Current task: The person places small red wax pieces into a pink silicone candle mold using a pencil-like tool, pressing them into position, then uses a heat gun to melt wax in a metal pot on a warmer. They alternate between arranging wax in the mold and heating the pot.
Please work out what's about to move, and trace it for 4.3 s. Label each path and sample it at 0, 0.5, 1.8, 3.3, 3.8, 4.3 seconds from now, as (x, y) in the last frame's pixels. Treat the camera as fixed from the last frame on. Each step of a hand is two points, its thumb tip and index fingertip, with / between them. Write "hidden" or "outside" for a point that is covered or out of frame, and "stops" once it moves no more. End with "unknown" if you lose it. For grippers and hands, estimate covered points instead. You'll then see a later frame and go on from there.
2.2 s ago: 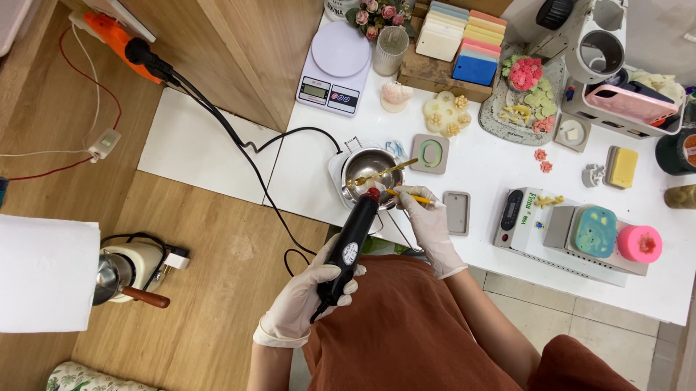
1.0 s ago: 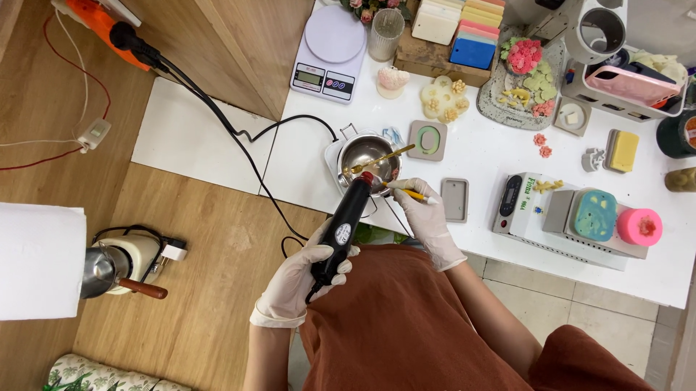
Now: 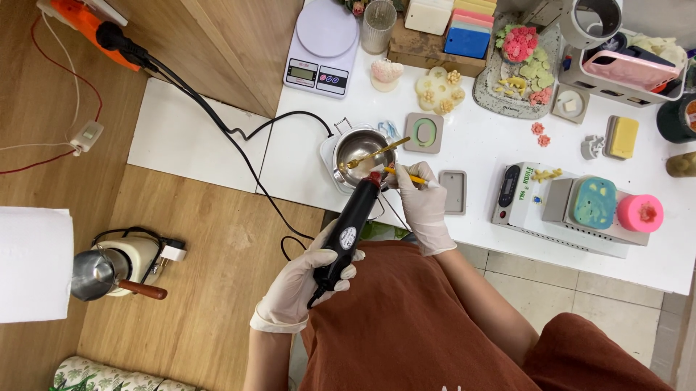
yellow pencil-like craft tool: (408, 176) (404, 184) (405, 186) (417, 176) (416, 174) (426, 173)
right hand: (399, 168)/(398, 175) (390, 176)/(395, 183) (391, 176)/(402, 188) (414, 163)/(418, 175) (411, 157)/(414, 176) (421, 158)/(424, 178)

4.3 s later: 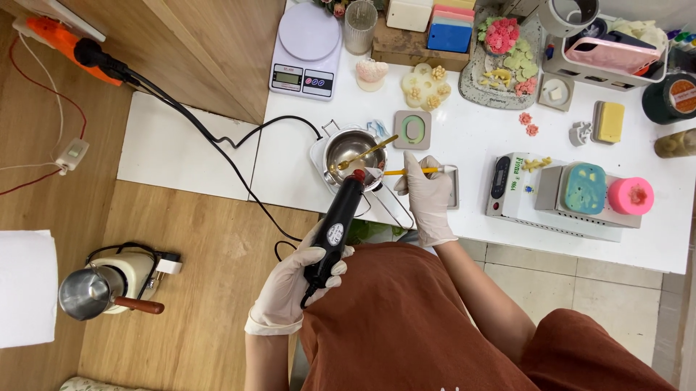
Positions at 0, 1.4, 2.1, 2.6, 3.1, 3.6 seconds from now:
black heat gun with red nozzle: (333, 231) (329, 225) (252, 226) (252, 229) (227, 252) (227, 252)
yellow pencil-like craft tool: (412, 171) (452, 178) (441, 191) stops
left hand: (320, 249)/(333, 215) (313, 253)/(327, 208) (267, 251)/(247, 225) (257, 263)/(239, 239) (298, 240)/(339, 189) (362, 220)/(405, 190)
right hand: (408, 156)/(412, 175) (426, 217)/(450, 174) (433, 208)/(450, 171) (425, 180)/(440, 141) (367, 210)/(364, 198) (422, 194)/(409, 202)

